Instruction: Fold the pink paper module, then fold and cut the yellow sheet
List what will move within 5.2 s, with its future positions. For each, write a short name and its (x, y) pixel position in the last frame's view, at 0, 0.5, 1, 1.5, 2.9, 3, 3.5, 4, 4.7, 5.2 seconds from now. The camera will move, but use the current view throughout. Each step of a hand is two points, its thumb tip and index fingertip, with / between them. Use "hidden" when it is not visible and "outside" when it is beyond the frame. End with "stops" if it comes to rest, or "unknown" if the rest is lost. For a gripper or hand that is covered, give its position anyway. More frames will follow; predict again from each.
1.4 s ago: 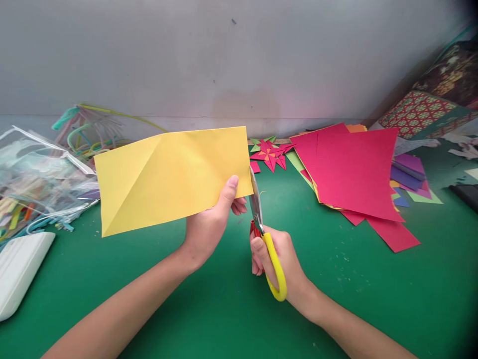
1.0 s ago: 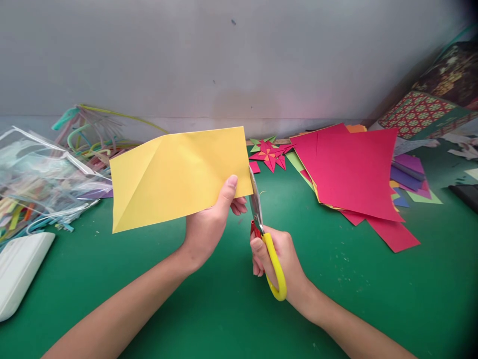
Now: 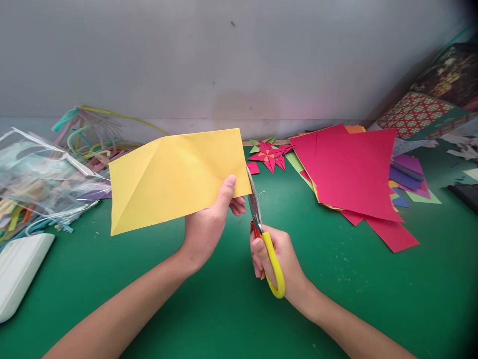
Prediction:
creased yellow paper sheet: (180, 177) (194, 181) (197, 185) (196, 186) (197, 186) (197, 186) (198, 186) (205, 189) (206, 191) (208, 192)
scissors with yellow and red handles: (261, 230) (262, 227) (265, 225) (266, 226) (267, 226) (266, 226) (268, 224) (273, 221) stops
left hand: (236, 177)/(240, 196) (244, 184)/(248, 208) (248, 188)/(251, 215) (248, 189)/(250, 214) (248, 188)/(251, 215) (248, 188)/(251, 216) (250, 191)/(253, 216) (254, 195)/(257, 221) (256, 200)/(256, 226) (258, 201)/(257, 227)
right hand: (249, 239)/(254, 252) (254, 233)/(251, 246) (256, 231)/(253, 245) (255, 234)/(258, 248) (252, 234)/(259, 249) (251, 233)/(259, 249) (258, 230)/(256, 245) (265, 226)/(255, 238) (267, 222)/(256, 239) (267, 222)/(257, 241)

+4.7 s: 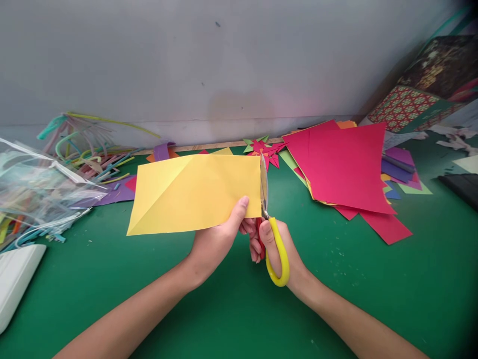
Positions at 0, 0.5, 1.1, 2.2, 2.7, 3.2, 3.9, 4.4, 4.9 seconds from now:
creased yellow paper sheet: (197, 192) (198, 193) (202, 195) (204, 189) (229, 175) (225, 227) (247, 228) (249, 209) (242, 193)
scissors with yellow and red handles: (267, 218) (268, 218) (268, 218) (291, 200) (295, 186) (273, 193) (304, 180) (278, 191) (271, 196)
left hand: (248, 199)/(249, 225) (249, 200)/(250, 226) (250, 200)/(250, 228) (249, 199)/(248, 223) (167, 147)/(194, 147) (230, 208)/(220, 214) (238, 208)/(227, 219) (240, 198)/(241, 200) (243, 202)/(238, 191)
right hand: (259, 221)/(251, 239) (259, 221)/(252, 241) (257, 223)/(251, 242) (270, 209)/(267, 218) (271, 202)/(277, 203) (261, 209)/(267, 203) (285, 187)/(290, 193) (264, 203)/(273, 205) (258, 211)/(268, 210)

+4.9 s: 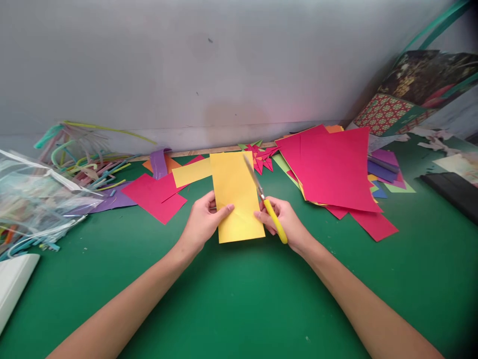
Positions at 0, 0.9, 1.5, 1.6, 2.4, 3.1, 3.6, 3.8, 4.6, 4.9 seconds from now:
creased yellow paper sheet: (237, 196) (207, 151) (169, 118) (173, 118) (169, 118) (171, 119) (173, 121) (172, 119) (171, 122) (172, 124)
scissors with yellow and red handles: (264, 198) (255, 216) (248, 227) stops
left hand: (237, 205)/(232, 195) (218, 187)/(208, 165) (200, 176)/(182, 153) (201, 178)/(183, 155) stops
right hand: (252, 213)/(262, 212) (252, 219)/(240, 231) (244, 235)/(236, 246) (245, 234)/(237, 245) (244, 233)/(238, 247) (243, 233)/(240, 246) (242, 232)/(240, 245) (242, 232)/(240, 246) (241, 233)/(244, 247) (241, 233)/(245, 248)

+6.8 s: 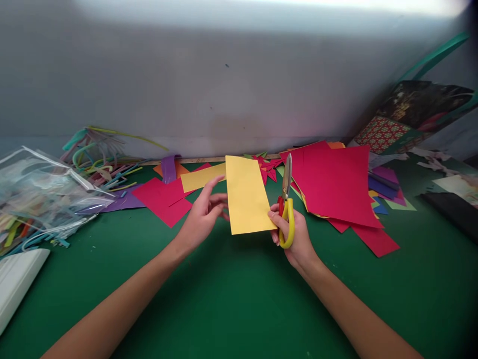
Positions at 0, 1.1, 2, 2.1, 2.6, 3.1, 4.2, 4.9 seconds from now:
creased yellow paper sheet: (247, 195) (236, 231) (241, 228) (237, 217) (225, 206) (228, 207) (187, 149) (183, 145)
scissors with yellow and red handles: (286, 200) (270, 218) (276, 215) (277, 215) (271, 216) (266, 216) (249, 244) (251, 245)
left hand: (227, 203)/(231, 182) (217, 189)/(221, 192) (235, 209)/(236, 204) (230, 203)/(231, 199) (220, 192)/(220, 189) (223, 192)/(222, 188) (212, 182)/(194, 158) (211, 183)/(189, 157)
right hand: (268, 210)/(273, 212) (253, 228)/(260, 231) (257, 223)/(263, 227) (257, 222)/(262, 227) (253, 225)/(257, 229) (248, 228)/(259, 230) (244, 248)/(238, 265) (241, 250)/(242, 265)

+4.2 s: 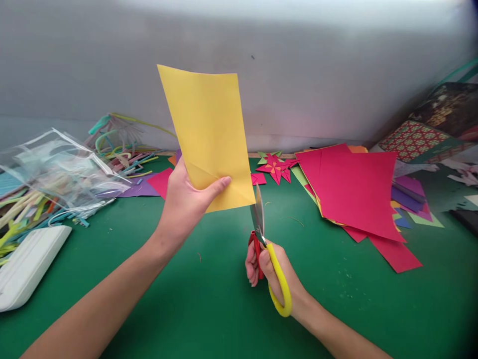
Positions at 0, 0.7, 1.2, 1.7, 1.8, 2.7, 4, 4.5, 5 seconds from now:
creased yellow paper sheet: (211, 140) (208, 136) (209, 135) (208, 136) (209, 137) (209, 135) (205, 132) (216, 140) (203, 132)
right hand: (260, 247)/(250, 263) (256, 248)/(254, 263) (256, 248)/(255, 262) (255, 249)/(256, 262) (255, 249)/(256, 262) (254, 249)/(259, 264) (252, 250)/(263, 262) (258, 246)/(257, 257) (263, 248)/(253, 258)

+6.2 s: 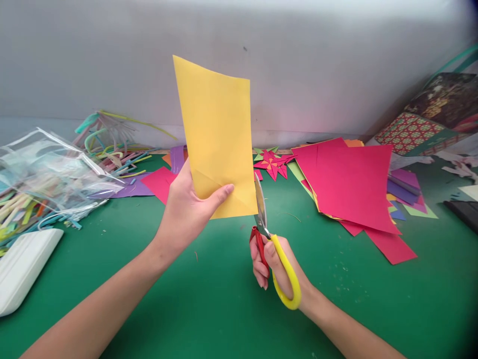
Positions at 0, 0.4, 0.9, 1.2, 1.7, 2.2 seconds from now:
left hand: (233, 184)/(217, 154) (235, 187)/(220, 157) (237, 188)/(222, 160) stops

